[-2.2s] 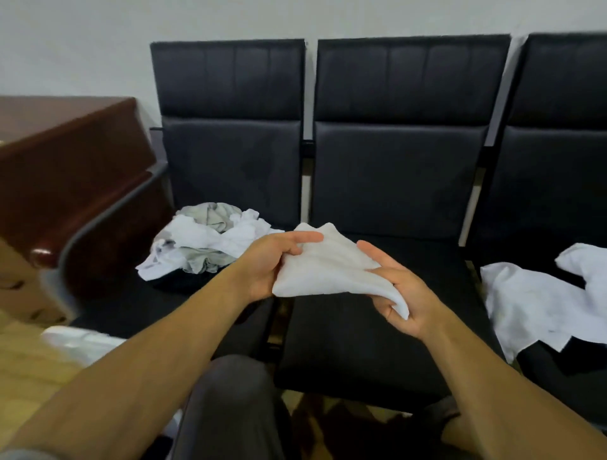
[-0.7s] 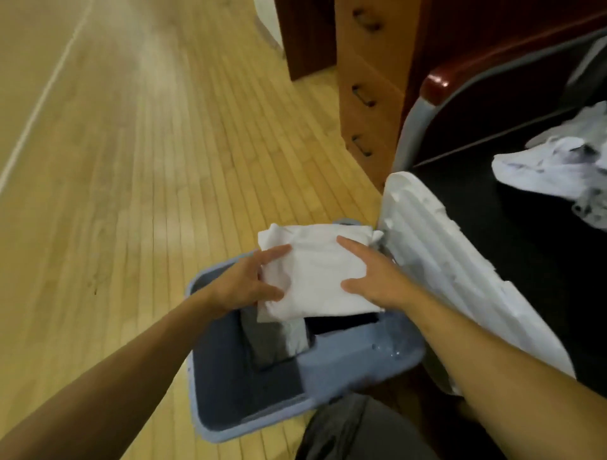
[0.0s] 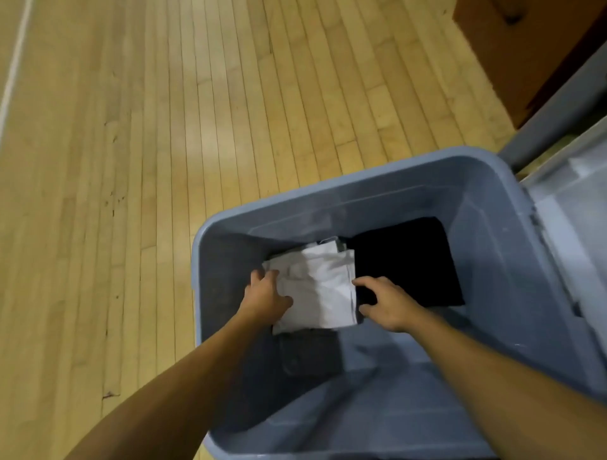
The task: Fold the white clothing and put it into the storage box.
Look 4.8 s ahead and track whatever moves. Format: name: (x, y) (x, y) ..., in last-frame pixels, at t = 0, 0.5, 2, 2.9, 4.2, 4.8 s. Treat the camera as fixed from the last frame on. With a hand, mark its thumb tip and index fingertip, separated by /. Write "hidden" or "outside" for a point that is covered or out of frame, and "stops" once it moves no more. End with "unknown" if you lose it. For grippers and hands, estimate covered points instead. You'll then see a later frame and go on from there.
white garment: (313, 288) (310, 394) hidden hidden hidden hidden
left hand: (289, 297)/(275, 269) (400, 241)/(399, 273) unknown
right hand: (362, 307)/(354, 281) (403, 230)/(404, 238) unknown

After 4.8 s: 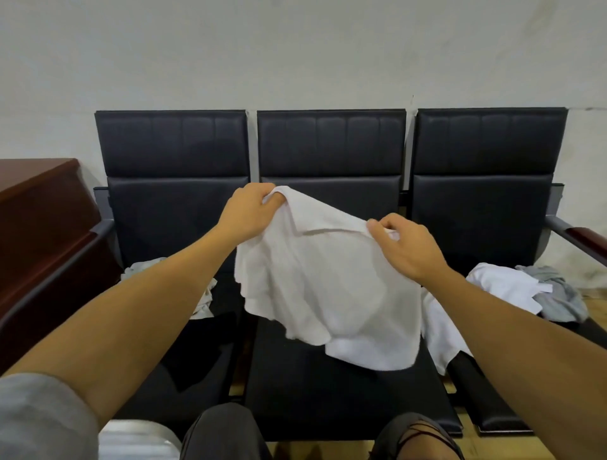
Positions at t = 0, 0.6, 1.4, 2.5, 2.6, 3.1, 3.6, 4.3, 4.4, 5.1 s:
white garment: (327, 280) (311, 274) (341, 302) (327, 297) (331, 295) (334, 331) (338, 221) (336, 352) (335, 351) (327, 329)
left hand: (281, 189)/(277, 206) (254, 182)/(265, 196) (302, 292)/(299, 301) (252, 257)/(270, 259) (274, 241)/(291, 232) (332, 238)/(332, 239) (268, 169)/(265, 169) (288, 334)/(282, 334) (286, 314)/(277, 317) (286, 277)/(284, 267)
right hand: (371, 223)/(377, 235) (387, 263)/(395, 280) (373, 230)/(376, 230) (393, 238)/(386, 240) (379, 238)/(367, 236) (339, 247)/(330, 248) (427, 188)/(426, 189) (381, 346)/(382, 342) (377, 328)/(381, 327) (362, 278)/(363, 280)

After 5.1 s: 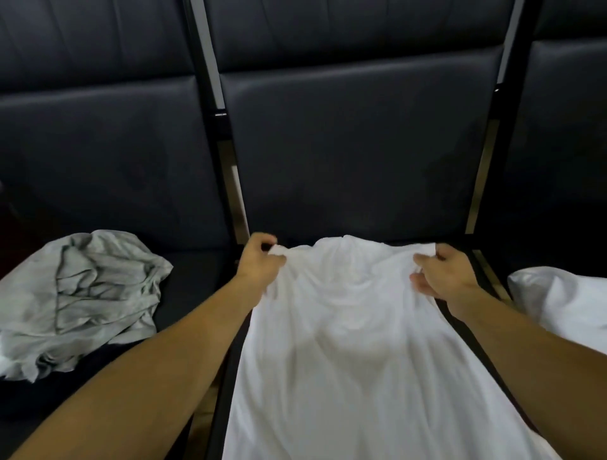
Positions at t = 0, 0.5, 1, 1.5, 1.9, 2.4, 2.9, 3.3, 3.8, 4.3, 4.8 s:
white garment: (356, 351) (351, 170) (353, 343) (347, 347) (342, 349) (383, 347) (389, 358) (401, 361) (403, 358) (373, 406) (374, 354)
left hand: (281, 258)/(277, 242) (182, 133)/(185, 118) (258, 390)/(242, 365) (245, 410)/(230, 414) (239, 395)/(230, 396) (385, 421)/(383, 361) (324, 394)/(328, 348) (298, 395)/(304, 365) (297, 370)/(292, 374) (289, 453)/(278, 442) (312, 275)/(318, 280)
right hand: (419, 257)/(419, 258) (554, 138)/(556, 131) (490, 411)/(492, 406) (451, 422)/(442, 386) (437, 416)/(430, 370) (365, 423)/(360, 396) (404, 427)/(431, 448) (451, 434)/(476, 459) (451, 414)/(445, 401) (462, 425)/(470, 444) (484, 322)/(478, 314)

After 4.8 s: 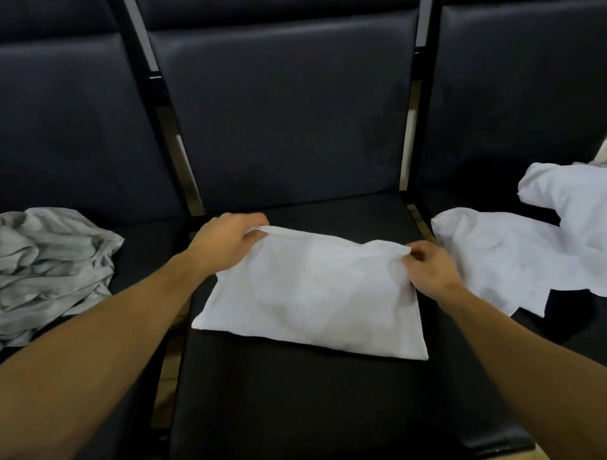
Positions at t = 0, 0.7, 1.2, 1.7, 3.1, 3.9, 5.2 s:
white garment: (321, 292) (323, 299) (297, 285) (260, 285) (285, 165) hidden outside
left hand: (262, 230)/(267, 234) (309, 292)/(299, 257) (324, 353)/(303, 287) (315, 350)/(299, 314) (238, 168)/(244, 120) unknown
right hand: (407, 256)/(404, 251) (390, 290)/(403, 252) (355, 239)/(375, 209) (278, 277)/(258, 278) (334, 167)/(310, 137) unknown

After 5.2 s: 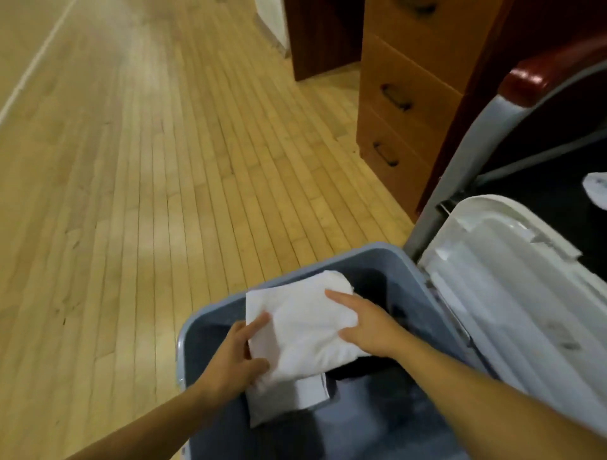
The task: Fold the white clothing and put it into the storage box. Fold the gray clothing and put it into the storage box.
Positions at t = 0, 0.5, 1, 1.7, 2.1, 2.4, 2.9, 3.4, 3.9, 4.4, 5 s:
white garment: (302, 324) (281, 369) (295, 368) (295, 368) hidden hidden hidden hidden hidden hidden hidden
left hand: (267, 363)/(267, 314) (260, 395)/(255, 362) (264, 316)/(267, 325) unknown
right hand: (343, 331)/(328, 291) (312, 376)/(295, 353) (301, 299)/(300, 305) unknown

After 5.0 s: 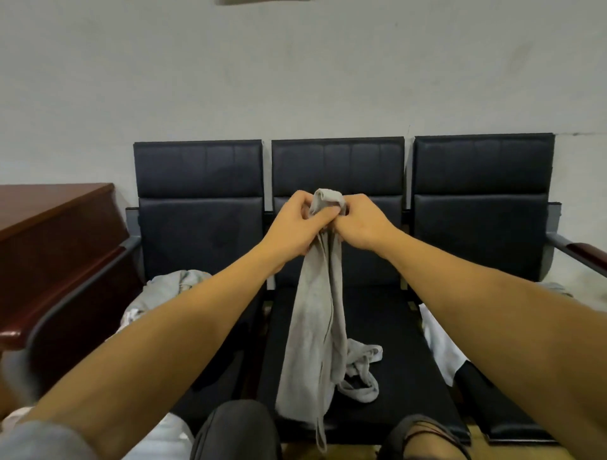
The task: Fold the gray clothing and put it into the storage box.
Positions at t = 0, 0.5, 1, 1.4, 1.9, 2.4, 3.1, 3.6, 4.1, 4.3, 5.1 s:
gray tank top: (318, 318) (329, 295) (326, 324) (324, 322) (341, 303) (339, 304) (336, 236) (344, 365) (343, 384) (344, 384) (338, 258)
left hand: (335, 205)/(325, 206) (305, 251)/(309, 255) (317, 246)/(327, 252) (335, 259)/(330, 250) (269, 294)/(276, 296) (337, 240)/(339, 241) (257, 176)/(257, 174) (288, 363)/(283, 359) (307, 339)/(298, 328) (309, 340)/(299, 334) (296, 212)/(298, 203)
right hand: (332, 219)/(328, 226) (337, 196)/(335, 203) (341, 275)/(344, 275) (338, 256)/(335, 256) (379, 240)/(378, 238) (341, 238)/(331, 247) (440, 186)/(439, 182) (414, 384)/(411, 376) (373, 342)/(381, 330) (370, 348)/(382, 337) (403, 214)/(405, 212)

